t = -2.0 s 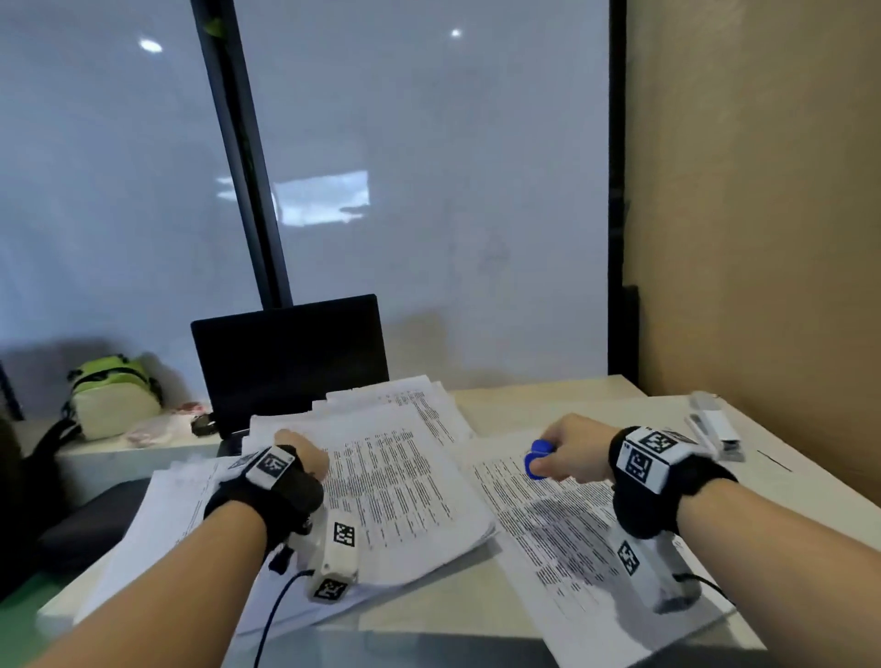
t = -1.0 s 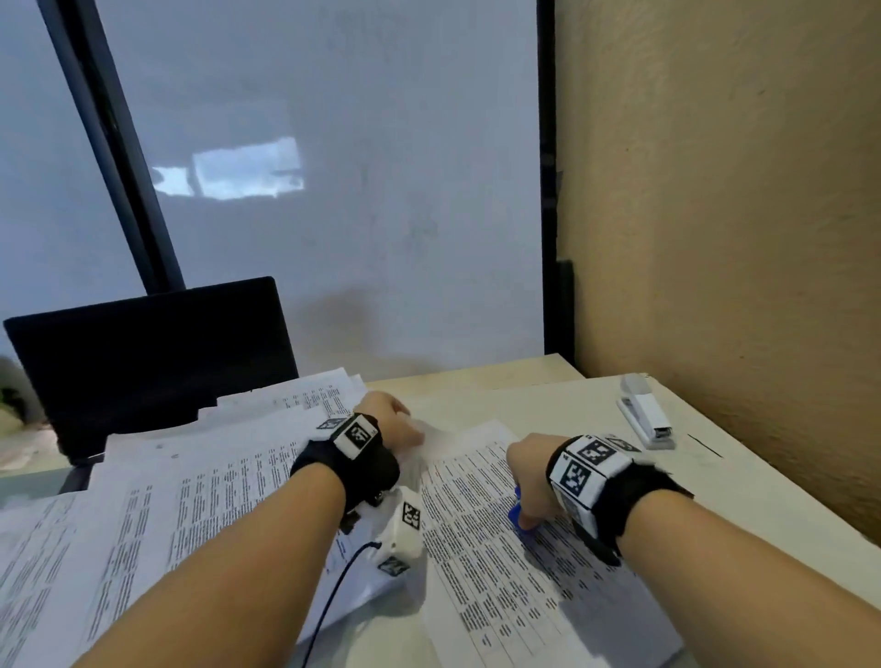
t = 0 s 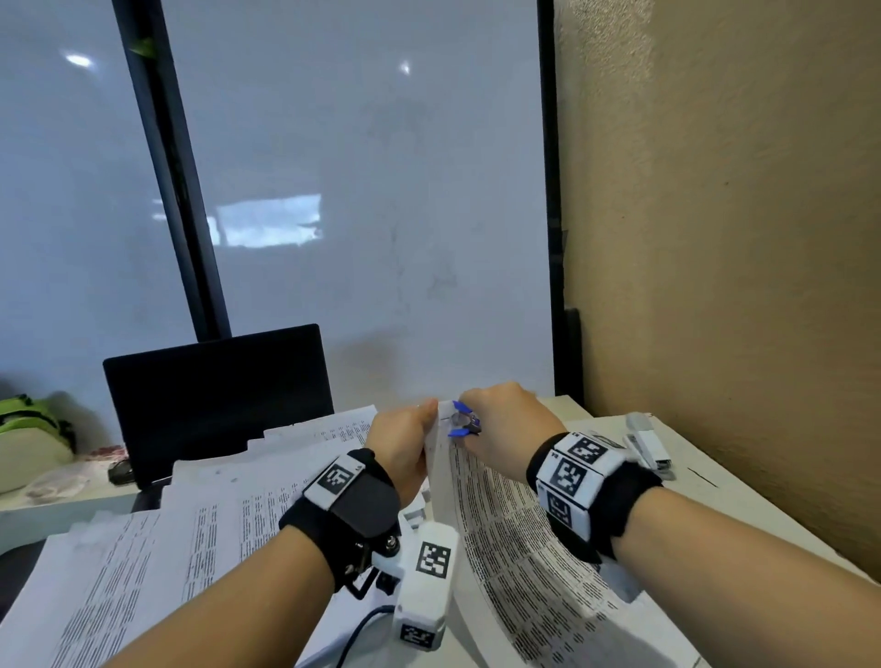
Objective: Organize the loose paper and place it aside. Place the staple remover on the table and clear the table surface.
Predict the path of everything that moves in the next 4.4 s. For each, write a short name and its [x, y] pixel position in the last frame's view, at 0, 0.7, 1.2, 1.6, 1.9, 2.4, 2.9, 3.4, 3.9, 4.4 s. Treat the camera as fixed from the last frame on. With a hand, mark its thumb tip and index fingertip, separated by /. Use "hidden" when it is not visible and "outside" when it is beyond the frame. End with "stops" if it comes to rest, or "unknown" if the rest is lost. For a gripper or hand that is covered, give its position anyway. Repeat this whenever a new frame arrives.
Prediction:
blue staple remover: [464, 420] [462, 412] [488, 412] [564, 447] [576, 453] [597, 464] [504, 373] [472, 491] [543, 500] [546, 500]
thin printed document: [530, 551] [529, 561] [524, 554] [537, 560] [555, 566] [530, 521] [440, 430] [336, 519] [321, 515] [321, 515]
left hand: [427, 405]/[448, 419] [448, 402]/[468, 422] [451, 405]/[465, 424] [449, 411]/[459, 441] [451, 427]/[453, 451] [431, 392]/[439, 407] [377, 449]/[379, 449] [274, 502]/[274, 494] [497, 554]/[478, 511] [498, 564]/[479, 532]
right hand: [458, 421]/[466, 415] [464, 418]/[465, 403] [484, 409]/[487, 407] [570, 448]/[577, 458] unknown

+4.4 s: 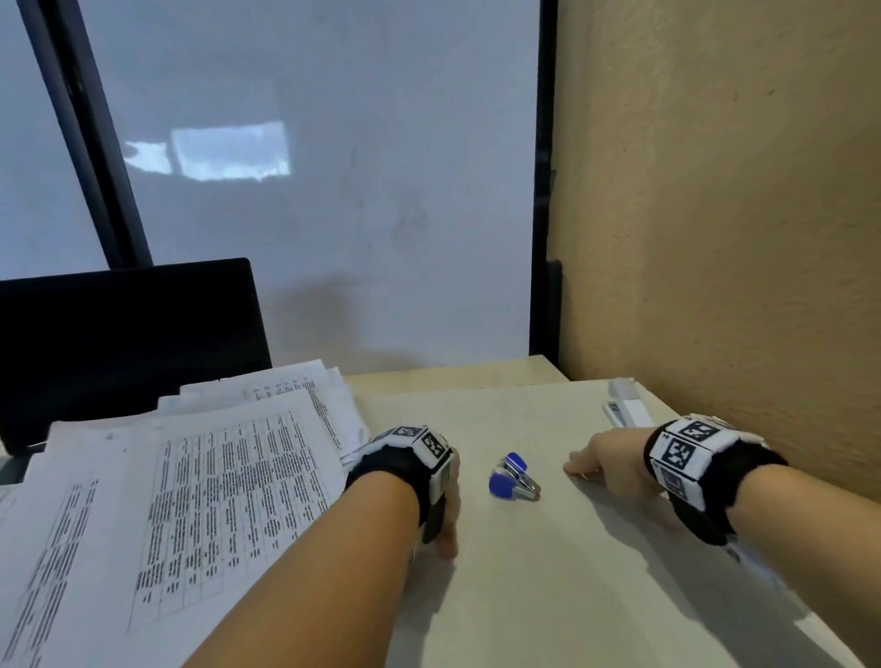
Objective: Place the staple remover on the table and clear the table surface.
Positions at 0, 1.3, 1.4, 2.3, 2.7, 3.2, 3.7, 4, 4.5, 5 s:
small pile of loose staples: hidden [668, 536] [668, 536] [678, 534] [697, 555] [725, 572] [744, 588] [738, 585] [750, 596] [772, 616]

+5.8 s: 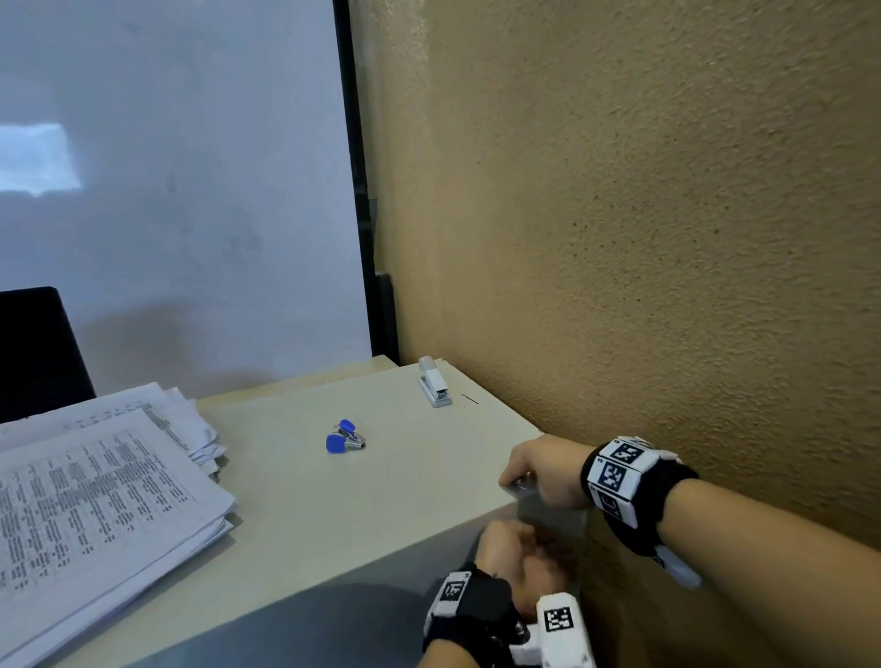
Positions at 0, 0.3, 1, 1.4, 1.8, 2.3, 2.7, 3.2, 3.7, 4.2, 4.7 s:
blue staple remover: [344, 438] [344, 438] [344, 438] [344, 438] [344, 438] [344, 438] [344, 438] [344, 438] [344, 438] [344, 438] [365, 431]
white stapler: [434, 381] [434, 381] [434, 381] [434, 381] [434, 381] [434, 381] [434, 381] [434, 381] [434, 381] [434, 381] [416, 378]
small pile of loose staples: [524, 483] [553, 551] hidden hidden hidden hidden hidden hidden hidden hidden hidden
left hand: [544, 539]/[557, 535] [543, 532]/[558, 524] [561, 562]/[580, 539] [489, 498]/[515, 506] [456, 490]/[436, 469] [429, 511]/[421, 439] [419, 483]/[407, 431] [432, 501]/[424, 472] [462, 521]/[464, 499] [342, 447]/[336, 430] [361, 443]/[364, 420]
right hand: [545, 481]/[531, 502] [575, 489]/[541, 492] [603, 471]/[569, 475] [596, 479]/[568, 493] [533, 450]/[513, 445] [513, 425]/[493, 439] [479, 412]/[476, 419] [529, 471]/[517, 473] [590, 498]/[570, 511] [468, 413]/[452, 406] [421, 394]/[426, 393]

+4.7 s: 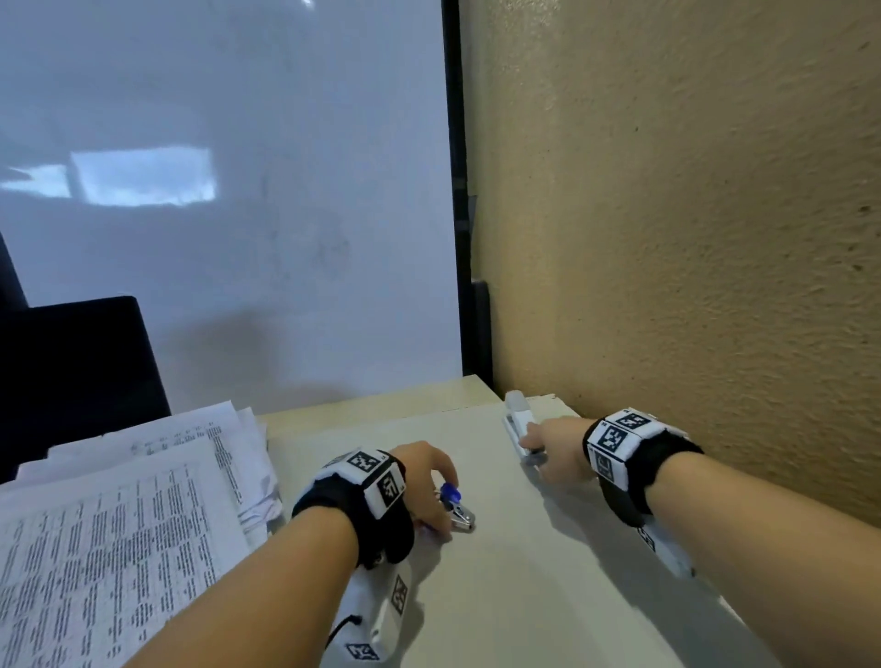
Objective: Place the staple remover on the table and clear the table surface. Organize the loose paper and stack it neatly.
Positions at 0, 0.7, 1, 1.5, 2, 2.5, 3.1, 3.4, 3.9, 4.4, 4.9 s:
blue staple remover: [454, 507] [480, 516] [524, 512] [529, 503] stops
thick stack of printed papers: [103, 572] [103, 572] [103, 572] [103, 572] [89, 601] outside outside outside [32, 589] [57, 514] [192, 407]
left hand: [449, 527]/[454, 486] [354, 577]/[343, 563] [384, 574]/[351, 553] [331, 521]/[325, 510] outside outside outside outside outside outside [116, 377]/[71, 361]
right hand: [533, 457]/[539, 452] [476, 550]/[461, 508] [515, 511]/[512, 500] [496, 463]/[477, 442] [198, 553]/[252, 529] [40, 661]/[166, 578] [9, 653]/[156, 572] [38, 646]/[96, 605] [145, 561]/[141, 513] [201, 499]/[187, 447] [294, 410]/[318, 346]

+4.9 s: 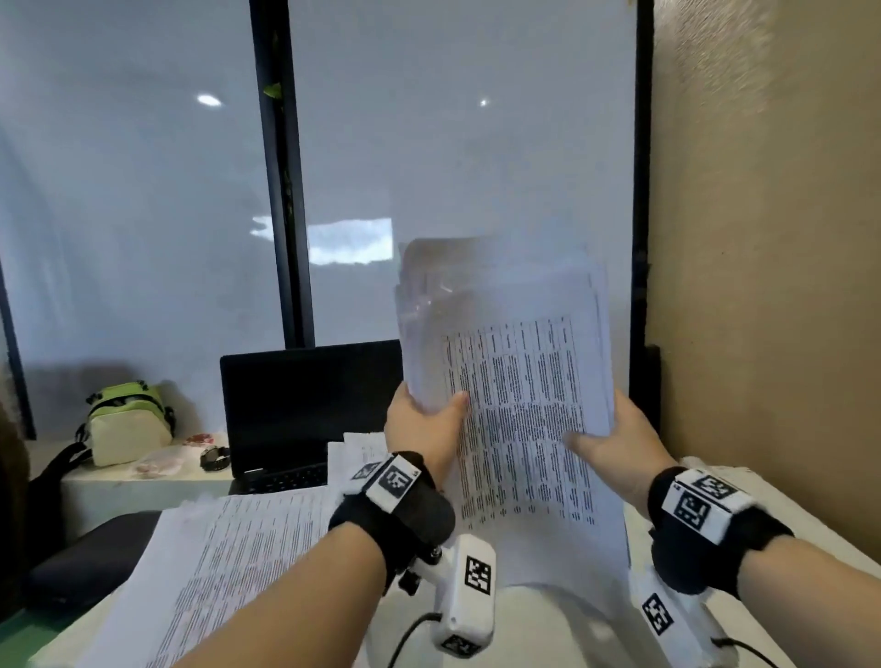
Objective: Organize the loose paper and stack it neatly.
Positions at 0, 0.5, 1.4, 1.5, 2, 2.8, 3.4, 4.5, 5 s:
thick stack of printed papers: [512, 420] [539, 445] [538, 447] [533, 446] [526, 426] [529, 446] [597, 474] [520, 474] [520, 474]
uneven stack of printed papers: [358, 461] [358, 461] [358, 461] [358, 461] [358, 461] [358, 461] [358, 461] [358, 461] [394, 476]
left hand: [465, 396]/[439, 383] [486, 392]/[430, 339] [471, 325]/[443, 305] [464, 323]/[433, 304] [462, 341]/[435, 330] [489, 475]/[443, 455] [526, 507]/[510, 496] [363, 530]/[347, 521] [335, 536]/[341, 528]
right hand: [564, 434]/[576, 392] [569, 391]/[600, 335] [584, 325]/[609, 279] [575, 352]/[597, 321] [575, 352]/[583, 331] [578, 483]/[591, 439] [671, 512]/[671, 495] [475, 472]/[500, 485] [453, 476]/[479, 487]

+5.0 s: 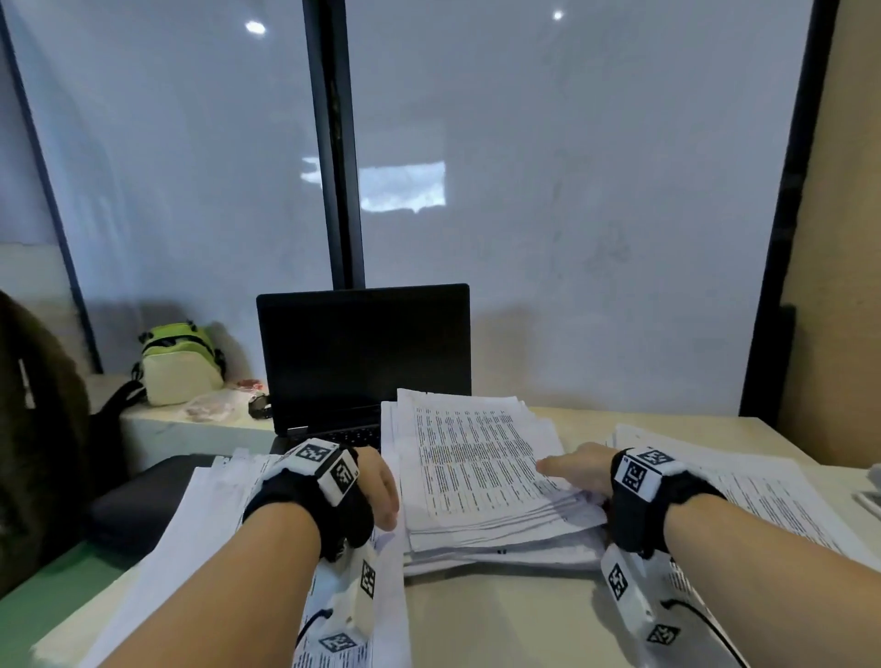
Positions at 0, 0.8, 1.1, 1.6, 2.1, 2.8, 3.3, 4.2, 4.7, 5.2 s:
uneven stack of printed papers: [475, 471] [459, 468] [505, 443] [591, 368] outside outside [846, 624] [846, 624] [846, 624] hidden
thin stack of printed papers: [213, 530] [213, 530] [213, 530] [213, 530] [213, 530] [213, 530] [213, 530] [288, 609] [443, 440] [830, 605]
left hand: [388, 524]/[395, 515] [378, 521]/[390, 512] [393, 513]/[395, 508] [489, 382]/[440, 406] [628, 409]/[581, 390] [669, 504]/[622, 478] [480, 520]/[464, 499] [232, 573]/[211, 575] [362, 439]/[350, 430] [667, 537]/[626, 540]
right hand: [536, 460]/[567, 475] [543, 463]/[543, 445] [574, 445]/[572, 419] [633, 403]/[639, 364] [791, 455]/[816, 402] outside [726, 552]/[708, 549] [403, 620]/[415, 624] [528, 511]/[547, 493] outside

